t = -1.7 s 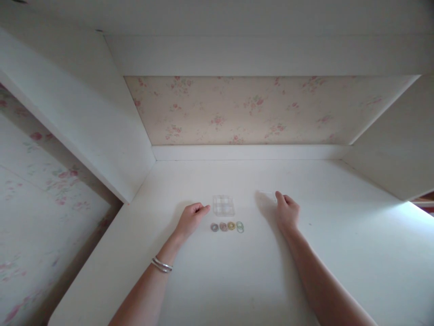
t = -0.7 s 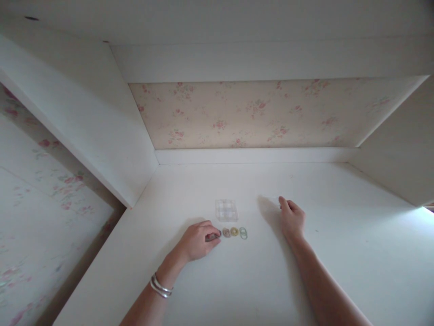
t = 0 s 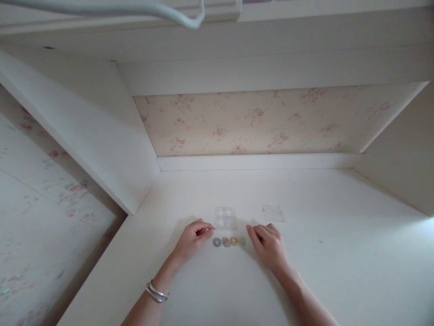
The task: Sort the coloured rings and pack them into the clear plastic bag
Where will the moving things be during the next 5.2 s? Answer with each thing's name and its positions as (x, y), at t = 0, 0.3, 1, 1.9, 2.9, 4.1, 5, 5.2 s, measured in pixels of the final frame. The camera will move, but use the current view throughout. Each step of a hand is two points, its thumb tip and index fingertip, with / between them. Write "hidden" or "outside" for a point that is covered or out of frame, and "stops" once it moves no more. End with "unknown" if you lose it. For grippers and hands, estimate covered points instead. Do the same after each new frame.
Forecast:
left hand: (214, 230)/(215, 231) (216, 214)/(218, 214) (210, 230)/(213, 229) (213, 237)/(215, 239) (222, 210)/(222, 210) (219, 245)/(221, 246) (215, 233)/(216, 237) (214, 229)/(214, 233)
right hand: (250, 229)/(252, 240) (219, 248)/(218, 248) (222, 245)/(218, 246) (229, 212)/(227, 212) (220, 245)/(222, 250) (236, 219)/(233, 217) (229, 215)/(227, 213) (227, 213)/(226, 212)

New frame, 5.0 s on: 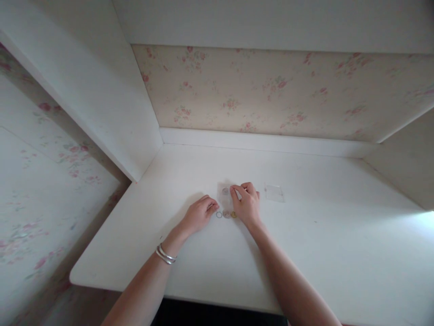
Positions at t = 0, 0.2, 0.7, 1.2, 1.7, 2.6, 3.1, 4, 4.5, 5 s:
grey ring: (219, 215) (219, 215) hidden hidden hidden (236, 191) (226, 190) stops
left hand: (217, 206)/(217, 209) (217, 202)/(216, 206) (216, 196)/(216, 201) (226, 182)/(225, 185) (211, 194)/(211, 197) (218, 202)/(219, 207) (226, 216)/(228, 215) (225, 207)/(226, 207) (222, 196)/(225, 194) (219, 199)/(222, 199)
right hand: (233, 191)/(231, 189) (231, 189)/(229, 188) (223, 217)/(221, 218) (220, 219)/(223, 223) (220, 217)/(220, 221) (238, 191)/(235, 191) (239, 200)/(236, 200) (234, 208)/(231, 210) (231, 217)/(228, 219) (230, 214)/(227, 217)

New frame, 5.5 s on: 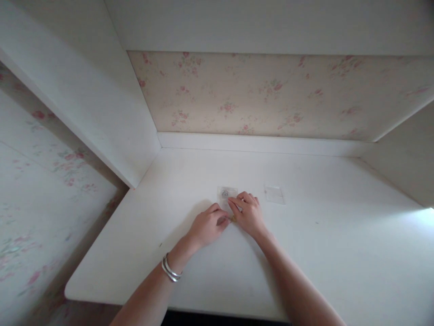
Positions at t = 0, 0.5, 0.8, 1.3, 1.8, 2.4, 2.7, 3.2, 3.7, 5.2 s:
pink ring: hidden hidden hidden hidden hidden hidden (230, 219) (229, 203) (225, 208) (225, 208)
left hand: (228, 221)/(230, 219) (228, 222)/(230, 223) (229, 222)/(230, 223) (225, 209)/(227, 209) (222, 201)/(225, 195) (228, 223)/(230, 222) (228, 223)/(228, 226) (227, 203)/(229, 202) (214, 201)/(217, 198) (216, 210)/(225, 208)
right hand: (232, 202)/(229, 201) (238, 203)/(234, 203) (236, 205)/(233, 206) (231, 222)/(230, 224) (232, 223)/(230, 227) (233, 206)/(229, 206) (237, 204)/(233, 204) (238, 211)/(235, 213) (230, 222)/(228, 226) (249, 200)/(246, 200)

